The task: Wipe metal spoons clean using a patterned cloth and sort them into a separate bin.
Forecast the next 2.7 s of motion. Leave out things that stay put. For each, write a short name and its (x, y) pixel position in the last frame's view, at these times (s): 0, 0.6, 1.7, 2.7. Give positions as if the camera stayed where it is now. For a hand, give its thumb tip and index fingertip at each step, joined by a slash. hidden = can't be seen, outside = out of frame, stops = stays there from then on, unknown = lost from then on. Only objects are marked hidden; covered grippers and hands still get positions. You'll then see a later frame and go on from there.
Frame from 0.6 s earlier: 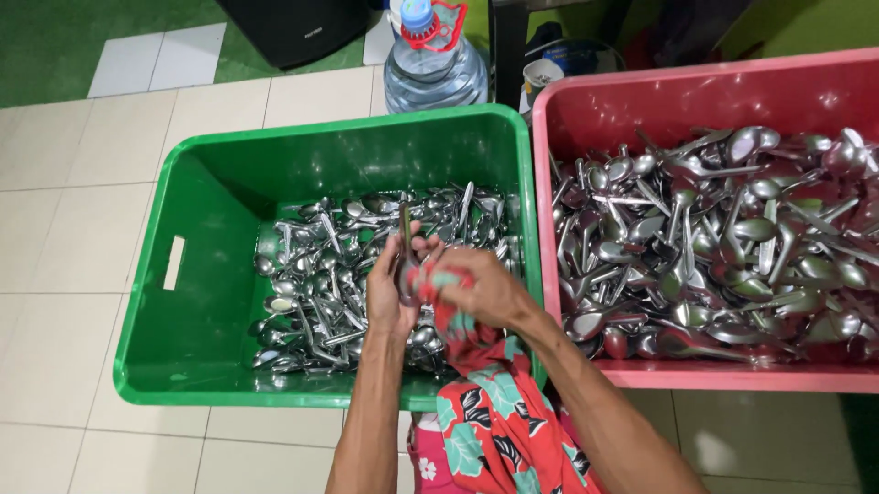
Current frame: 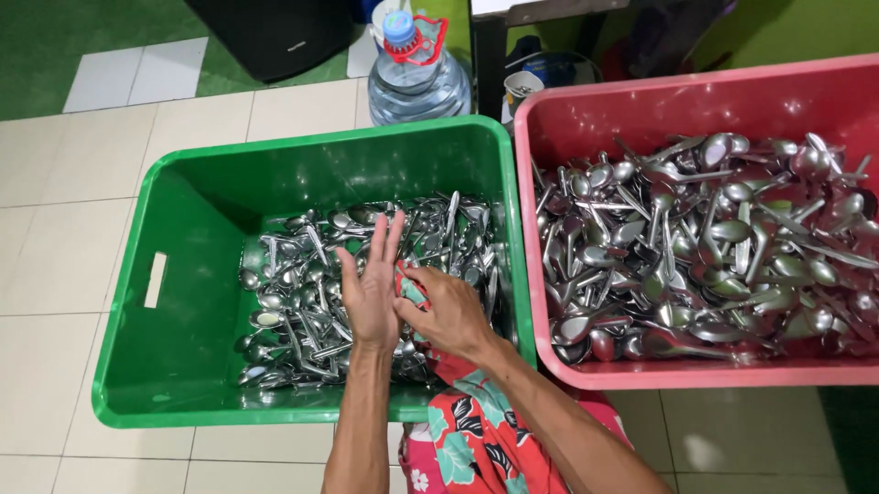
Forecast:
red floral patterned cloth: (474, 405) (497, 405) (474, 400) (470, 409)
metal spoon: (431, 235) (473, 195) hidden hidden
left hand: (335, 247)/(382, 210) (471, 327)/(457, 303) (438, 279)/(455, 262) (386, 251)/(402, 232)
right hand: (394, 303)/(404, 276) (477, 228)/(477, 222) (452, 239)/(444, 216) (411, 279)/(404, 275)

